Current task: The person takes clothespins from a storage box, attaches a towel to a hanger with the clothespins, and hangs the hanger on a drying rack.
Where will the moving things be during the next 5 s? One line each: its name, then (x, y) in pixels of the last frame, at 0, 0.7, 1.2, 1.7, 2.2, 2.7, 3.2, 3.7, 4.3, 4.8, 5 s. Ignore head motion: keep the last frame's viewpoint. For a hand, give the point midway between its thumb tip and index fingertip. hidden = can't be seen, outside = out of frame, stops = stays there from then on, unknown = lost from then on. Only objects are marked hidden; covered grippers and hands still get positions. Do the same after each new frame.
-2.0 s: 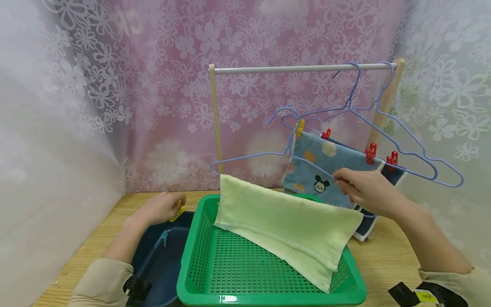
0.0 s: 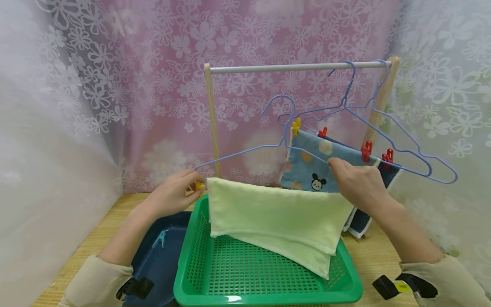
blue wire hanger: (284, 144) (276, 144) (276, 141) (279, 134) (272, 140) (276, 137) (280, 135) (281, 137) (281, 138) stops
pale yellow towel: (278, 220) (279, 220) (278, 217) (273, 205) (282, 214) (275, 215) stops
yellow clothespin: (199, 187) (198, 189) (200, 190) (206, 190) (205, 190) (205, 189) (207, 178) (210, 174) (214, 174) stops
left hand: (209, 189) (209, 192) (211, 193) (218, 191) (217, 192) (217, 190) (216, 179) (219, 175) (222, 177) stops
right hand: (336, 167) (333, 157) (333, 155) (333, 155) (333, 152) (332, 153) (333, 155) stops

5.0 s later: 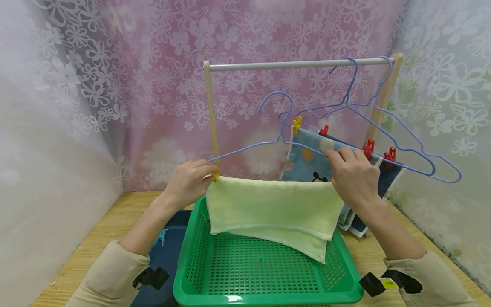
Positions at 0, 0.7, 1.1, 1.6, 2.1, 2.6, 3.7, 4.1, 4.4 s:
blue wire hanger: (281, 140) (280, 140) (281, 140) (280, 145) (278, 144) (280, 144) (288, 146) stops
left hand: (223, 176) (222, 178) (223, 178) (220, 179) (219, 181) (204, 181) (172, 205) (174, 212) (175, 217)
right hand: (334, 155) (336, 156) (333, 159) (333, 166) (328, 163) (330, 166) (338, 168) stops

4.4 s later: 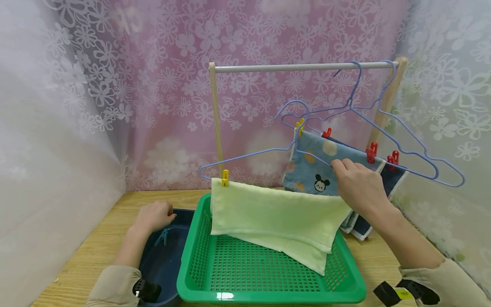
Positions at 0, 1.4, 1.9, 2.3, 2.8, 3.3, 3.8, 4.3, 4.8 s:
light blue clothespin: (163, 238) hidden hidden hidden (176, 214) (178, 206) (181, 206) (179, 204) (182, 201)

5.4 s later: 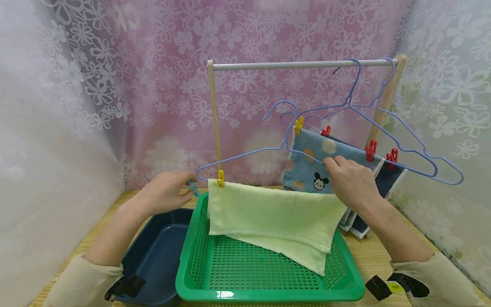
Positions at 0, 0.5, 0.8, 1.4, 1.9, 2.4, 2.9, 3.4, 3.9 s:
pale yellow towel: (275, 221) (275, 221) (274, 220) (275, 220) (275, 220) (275, 221) (276, 223) (280, 229) (280, 232)
light blue clothespin: (194, 188) (217, 186) (232, 182) (257, 178) (283, 182) (298, 184) (318, 190) (324, 194) hidden
left hand: (202, 188) (223, 186) (239, 184) (263, 178) (289, 180) (304, 182) (322, 187) (323, 189) (319, 193)

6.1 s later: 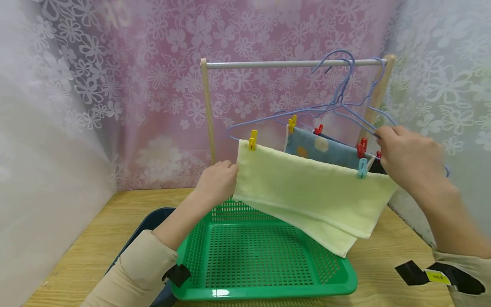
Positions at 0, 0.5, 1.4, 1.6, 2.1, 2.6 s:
blue wire hanger: (335, 107) (341, 104) (344, 96) (338, 98) (325, 89) (313, 104)
pale yellow towel: (313, 194) (321, 189) (327, 173) (325, 173) (317, 167) (311, 171)
yellow clothespin: (253, 140) (265, 135) (280, 120) (276, 122) (271, 115) (267, 126)
light blue clothespin: (363, 168) (373, 166) (372, 153) (367, 151) (353, 144) (339, 156)
left hand: (238, 177) (224, 167) stops
right hand: (384, 139) (396, 138) (397, 134) (387, 126) (369, 120) (355, 127)

